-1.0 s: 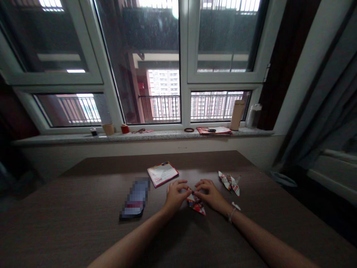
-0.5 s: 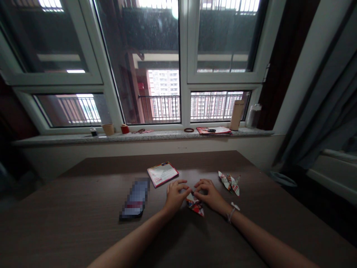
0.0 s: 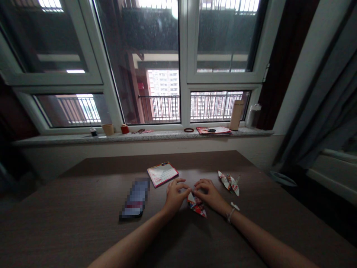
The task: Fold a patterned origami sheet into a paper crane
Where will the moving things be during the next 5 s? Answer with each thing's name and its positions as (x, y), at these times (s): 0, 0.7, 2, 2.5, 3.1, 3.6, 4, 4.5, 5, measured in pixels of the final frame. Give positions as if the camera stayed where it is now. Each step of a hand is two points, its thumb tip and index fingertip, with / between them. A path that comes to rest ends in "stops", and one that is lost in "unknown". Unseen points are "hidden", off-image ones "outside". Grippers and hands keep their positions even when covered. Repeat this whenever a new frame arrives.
red and blue patterned origami paper: (196, 204) (191, 201) (195, 191) (193, 194) (192, 198) (192, 198) (194, 196) (194, 195) (196, 192)
left hand: (188, 189)/(189, 190) (185, 184)/(186, 184) (185, 186)/(188, 185) (187, 189)/(188, 186) (188, 191)/(188, 189) (188, 192)/(189, 184) (190, 194)/(189, 192) (191, 200)/(191, 194) (188, 194)/(189, 190)
right hand: (194, 192)/(195, 193) (195, 193)/(195, 195) (201, 186)/(201, 187) (198, 189)/(198, 191) (197, 192)/(198, 194) (194, 196)/(194, 195) (201, 191)/(195, 194) (197, 193)/(199, 195) (200, 189)/(201, 192)

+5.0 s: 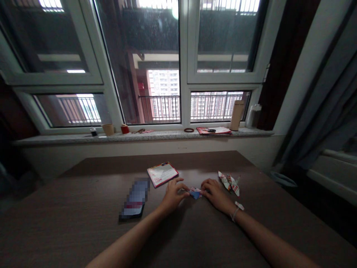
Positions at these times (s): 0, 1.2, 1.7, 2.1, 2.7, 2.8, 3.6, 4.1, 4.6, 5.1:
red and blue patterned origami paper: (196, 193) (197, 194) (195, 190) (192, 189) (190, 185) (190, 185) (190, 188) (190, 188) (191, 189) (192, 192)
left hand: (188, 195)/(189, 191) (188, 193)/(186, 192) (190, 194)/(186, 196) (194, 199)/(190, 198) (190, 189)/(193, 189) (189, 189)/(194, 186) (190, 194)/(190, 190) stops
right hand: (200, 189)/(201, 193) (202, 189)/(204, 192) (202, 188)/(202, 186) (198, 191)/(196, 188) (198, 192)/(194, 184) (199, 192)/(193, 184) (199, 192)/(191, 187) (199, 193)/(191, 186) (200, 194)/(190, 190) (199, 196)/(191, 194)

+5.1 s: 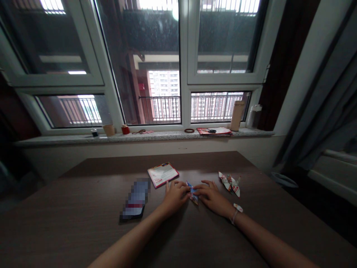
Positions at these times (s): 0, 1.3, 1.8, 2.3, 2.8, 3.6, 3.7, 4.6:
left hand: (191, 195)/(192, 189) (191, 195)/(186, 182) (191, 195)/(192, 187) stops
right hand: (200, 196)/(192, 194) (198, 194)/(195, 193) (197, 193)/(196, 195) (197, 194)/(196, 193) (196, 199)/(196, 193) stops

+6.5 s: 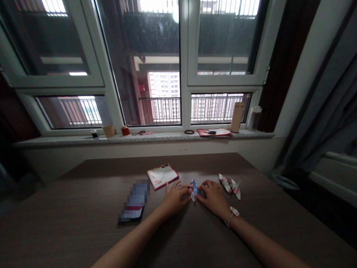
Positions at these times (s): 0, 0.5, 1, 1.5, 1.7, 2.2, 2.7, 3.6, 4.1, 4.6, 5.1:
left hand: (190, 199)/(193, 193) (190, 199)/(193, 193) (189, 199)/(192, 193) (190, 199)/(192, 194) (189, 199)/(192, 194) (193, 201)/(192, 199) (192, 197)/(192, 194) (194, 204)/(190, 193) (196, 207)/(190, 191) (197, 209)/(190, 191) (198, 213)/(191, 192)
right hand: (196, 195)/(198, 190) (195, 198)/(197, 190) (195, 202)/(197, 190) (195, 201)/(198, 190) (195, 205)/(198, 191) (198, 195)/(197, 194) (198, 194)/(198, 195) (198, 200)/(197, 194) stops

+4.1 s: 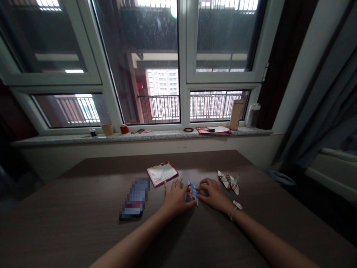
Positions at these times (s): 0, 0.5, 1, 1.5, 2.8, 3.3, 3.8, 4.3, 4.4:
left hand: (196, 202)/(190, 188) (197, 204)/(190, 188) (198, 208)/(191, 188) (190, 192)/(189, 187) (194, 207)/(190, 188) (190, 197)/(188, 188) (187, 195)/(186, 193) stops
right hand: (197, 196)/(197, 191) (198, 196)/(197, 191) (197, 194)/(197, 191) (198, 190)/(198, 191) (197, 196)/(198, 191) (195, 207)/(196, 188) (195, 197)/(194, 191) stops

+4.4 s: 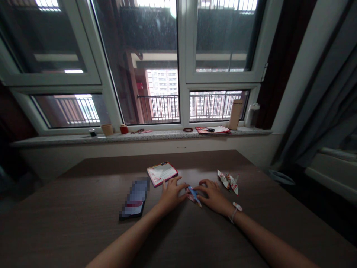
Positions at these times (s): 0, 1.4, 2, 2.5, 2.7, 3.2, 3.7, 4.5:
red and blue patterned origami paper: (193, 194) (193, 194) (191, 194) (191, 191) (192, 184) (191, 187) (190, 191) (191, 196)
left hand: (187, 195)/(188, 186) (188, 194)/(188, 184) (185, 193)/(185, 189) (184, 190)/(182, 188) (183, 188)/(184, 185) (184, 191)/(186, 188) (186, 192)/(185, 187) (187, 195)/(189, 193)
right hand: (197, 196)/(193, 189) (198, 196)/(193, 189) (198, 194)/(194, 190) (197, 192)/(196, 192) (202, 186)/(201, 188) (197, 195)/(197, 194) (198, 196)/(193, 196) (196, 197)/(192, 193)

